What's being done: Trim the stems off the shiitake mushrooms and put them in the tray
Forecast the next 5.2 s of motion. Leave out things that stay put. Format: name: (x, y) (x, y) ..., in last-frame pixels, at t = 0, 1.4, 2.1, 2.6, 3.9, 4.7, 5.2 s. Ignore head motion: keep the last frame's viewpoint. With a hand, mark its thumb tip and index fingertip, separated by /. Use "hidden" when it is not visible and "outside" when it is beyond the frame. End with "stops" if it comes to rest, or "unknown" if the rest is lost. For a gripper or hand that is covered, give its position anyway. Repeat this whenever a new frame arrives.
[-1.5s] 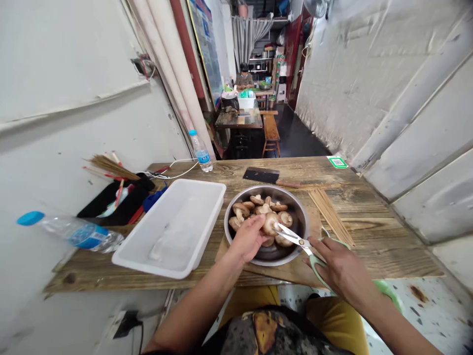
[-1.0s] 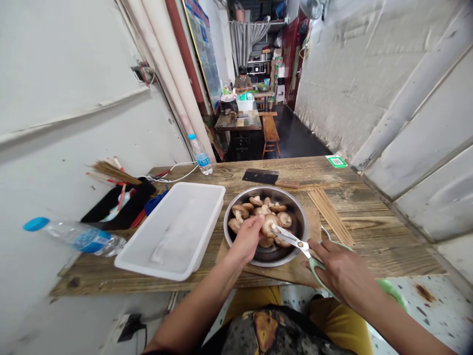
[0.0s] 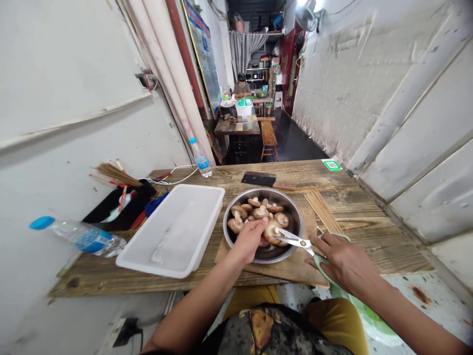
green-handled scissors: (308, 246) (301, 243) (297, 242) (299, 246) stops
shiitake mushroom: (273, 232) (267, 220) (264, 221) (266, 225) (265, 227) (262, 239) (265, 236)
left hand: (271, 217)/(273, 228) (268, 221)/(267, 208) (262, 214)/(264, 212) (263, 218)/(265, 218) (263, 216)/(266, 220) (265, 212)/(268, 225) (262, 210)/(270, 225)
right hand: (311, 256)/(311, 243) (304, 252)/(306, 241) (297, 250)/(302, 242) (300, 253)/(306, 248) (298, 251)/(302, 246) (302, 254)/(304, 250) (302, 253)/(303, 241)

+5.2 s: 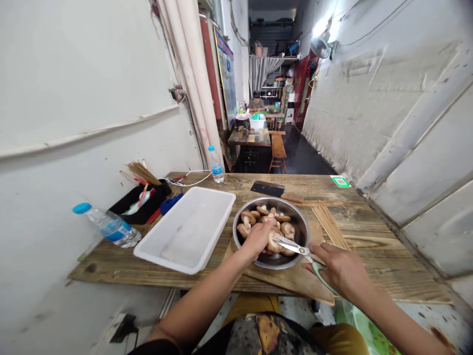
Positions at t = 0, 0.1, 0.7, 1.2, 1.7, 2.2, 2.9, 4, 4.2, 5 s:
green-handled scissors: (307, 254) (307, 254) (312, 253) (315, 250) (323, 260) (319, 267) (312, 248) (318, 244) (326, 246) (317, 244)
shiitake mushroom: (275, 241) (274, 241) (236, 244) (200, 247) stops
shiitake mushroom: hidden hidden hidden hidden hidden (288, 227) (278, 223) (283, 233) (271, 222) (280, 221)
left hand: (273, 217)/(278, 232) (272, 217)/(278, 232) (226, 209)/(226, 207) (246, 224)/(246, 221) (288, 247)/(288, 247) (286, 228)/(282, 228) (281, 233)/(279, 210) (286, 241)/(282, 221) (281, 234)/(271, 211) (281, 221)/(277, 210)
right hand: (308, 262)/(310, 252) (309, 260)/(310, 252) (309, 243)/(299, 260) (316, 245)/(306, 257) (321, 252)/(307, 262) (310, 260)/(304, 268) (314, 257)/(316, 246) (331, 250)/(330, 244) (331, 255)/(335, 246) (321, 253)/(323, 242)

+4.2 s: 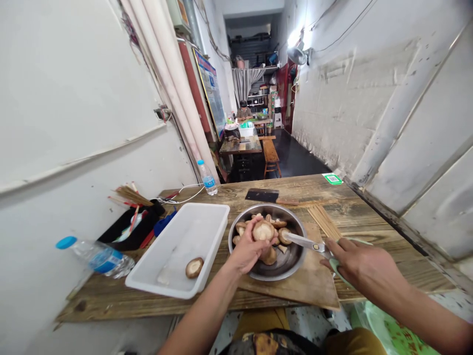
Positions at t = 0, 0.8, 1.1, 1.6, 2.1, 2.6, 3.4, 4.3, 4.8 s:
green-handled scissors: (321, 248) (313, 248) (311, 246) (308, 245) (307, 253) (307, 254) (302, 259) (296, 242) (290, 239)
shiitake mushroom: (263, 232) (270, 229) (273, 231) (272, 233) (274, 238) (274, 235) (268, 237) (262, 231) (253, 228)
left hand: (273, 243)/(263, 220) (272, 229)/(268, 218) (275, 232)/(270, 221) (272, 233)/(270, 221) (270, 233)/(273, 229) (270, 231)/(270, 224) (267, 231)/(268, 230) (261, 226)/(261, 222) (250, 224)/(251, 218)
right hand: (327, 258)/(330, 248) (318, 257)/(318, 245) (318, 253)/(315, 239) (310, 256)/(311, 236) (311, 260)/(317, 254) (307, 263)/(313, 254) (296, 263)/(305, 263) (288, 245)/(291, 242) (286, 239)/(289, 235)

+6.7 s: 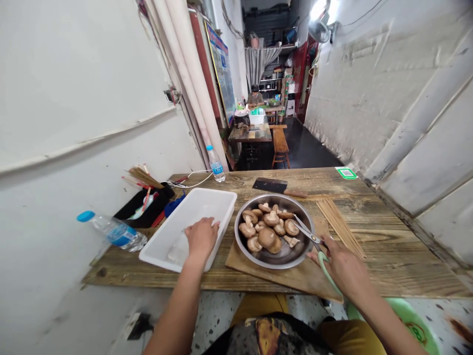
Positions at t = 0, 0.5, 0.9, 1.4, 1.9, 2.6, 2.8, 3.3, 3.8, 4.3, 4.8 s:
green-handled scissors: (319, 246) (314, 250) (311, 254) (311, 251) (316, 256) (324, 247) (323, 246) (319, 251) (330, 254) (320, 250) (322, 247)
shiitake mushroom: (230, 231) (207, 234) stops
shiitake mushroom: hidden hidden (273, 222) (279, 221) (283, 230) (278, 235) (280, 237) (280, 241) (278, 229) stops
left hand: (219, 222)/(218, 219) (277, 241)/(278, 229) (269, 224)/(272, 208) (275, 225)/(276, 208) (277, 225)/(281, 219) (270, 213)/(280, 226) (274, 212)/(281, 231) (274, 216)/(283, 234) (267, 214)/(276, 214) (268, 214)/(279, 214) (271, 217)/(279, 216)
right hand: (317, 250)/(321, 238) (310, 260)/(316, 245) (310, 260)/(315, 244) (309, 257)/(315, 242) (317, 262)/(324, 259) (331, 255)/(330, 241) (330, 252)/(327, 238) (330, 255)/(336, 254) (334, 265)/(339, 250) (324, 258)/(333, 252) (329, 255)/(335, 249)

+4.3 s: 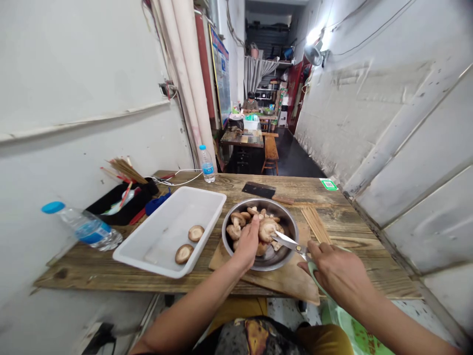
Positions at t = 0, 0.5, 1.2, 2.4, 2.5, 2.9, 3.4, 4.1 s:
green-handled scissors: (303, 252) (305, 250) (305, 258) (303, 254) (303, 252) (296, 238) (282, 231) (293, 223)
shiitake mushroom: (268, 231) (269, 231) (272, 227) (275, 224) (275, 225) (275, 224) (266, 229) (251, 225)
left hand: (259, 216)/(268, 217) (260, 220)/(268, 219) (263, 214)/(269, 211) (269, 223)/(272, 214) (267, 222)/(270, 214) (269, 221)/(271, 213) (269, 227)/(272, 219) (242, 219)/(247, 211)
right hand: (306, 260)/(314, 254) (311, 257)/(316, 252) (301, 266)/(310, 263) (300, 258)/(311, 260) (303, 257)/(313, 261) (287, 238)/(291, 231) (272, 233)/(273, 235) (280, 222)/(287, 237)

